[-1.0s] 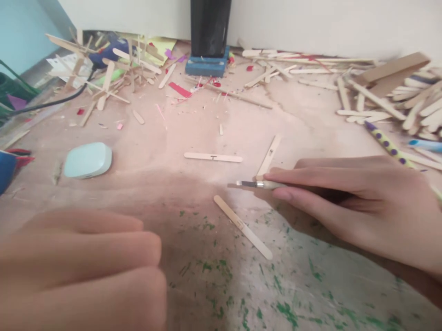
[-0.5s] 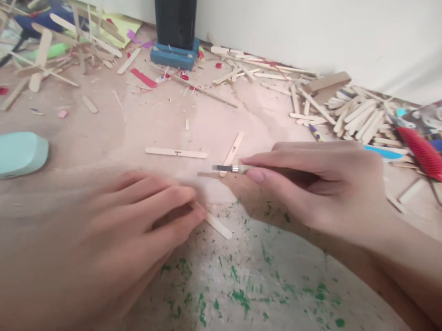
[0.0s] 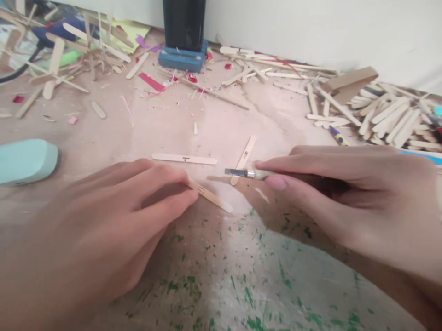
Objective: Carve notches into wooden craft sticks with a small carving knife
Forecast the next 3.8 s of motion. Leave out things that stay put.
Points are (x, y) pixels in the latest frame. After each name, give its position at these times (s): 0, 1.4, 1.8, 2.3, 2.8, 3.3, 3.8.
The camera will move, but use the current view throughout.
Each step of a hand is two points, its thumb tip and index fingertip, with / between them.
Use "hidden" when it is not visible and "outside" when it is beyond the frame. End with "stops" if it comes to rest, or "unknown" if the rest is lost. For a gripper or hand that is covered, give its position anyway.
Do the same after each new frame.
small carving knife: (258, 174) hidden hidden hidden hidden (253, 222) (258, 217)
wooden craft stick: (204, 192) hidden hidden (214, 223) (212, 223) (217, 222) (217, 222)

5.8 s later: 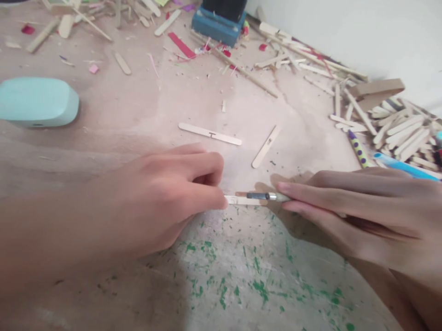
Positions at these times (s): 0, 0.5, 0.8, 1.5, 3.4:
small carving knife: hidden (269, 202) (268, 204) (266, 206) (263, 193)
wooden craft stick: (235, 200) (233, 199) (232, 199) (232, 199) (225, 193)
left hand: (202, 187)/(196, 221) (200, 185)/(195, 219) (204, 183)/(192, 219) (201, 178)/(201, 214) (211, 232)/(215, 248)

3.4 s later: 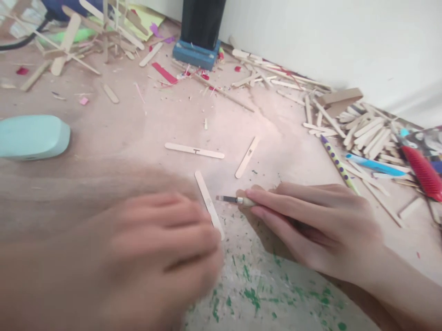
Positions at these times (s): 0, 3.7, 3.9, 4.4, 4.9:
small carving knife: (246, 201) hidden (245, 211) stops
left hand: (198, 244)/(204, 259) (185, 182)/(190, 217) (186, 183)/(190, 216) (188, 184)/(186, 219) (190, 185)/(191, 218)

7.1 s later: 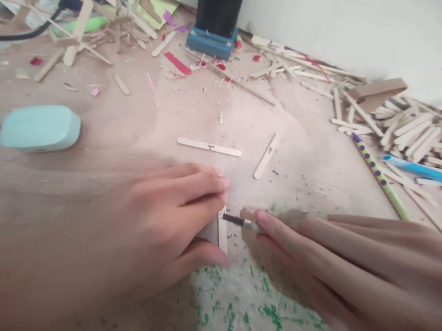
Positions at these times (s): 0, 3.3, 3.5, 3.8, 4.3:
small carving knife: hidden (266, 228) (264, 225) (263, 229) (258, 232)
wooden craft stick: (222, 221) (232, 226) (232, 230) (228, 229) (225, 231)
left hand: (243, 242)/(222, 215) (223, 220)/(220, 218) (224, 230)/(220, 231) (241, 253)/(219, 223) (241, 271)/(214, 234)

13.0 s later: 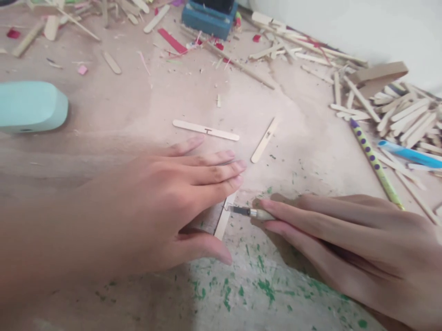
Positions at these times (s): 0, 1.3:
left hand: (242, 249)/(242, 183) (212, 190)/(216, 210)
right hand: (277, 222)/(256, 209) (269, 212)/(260, 205)

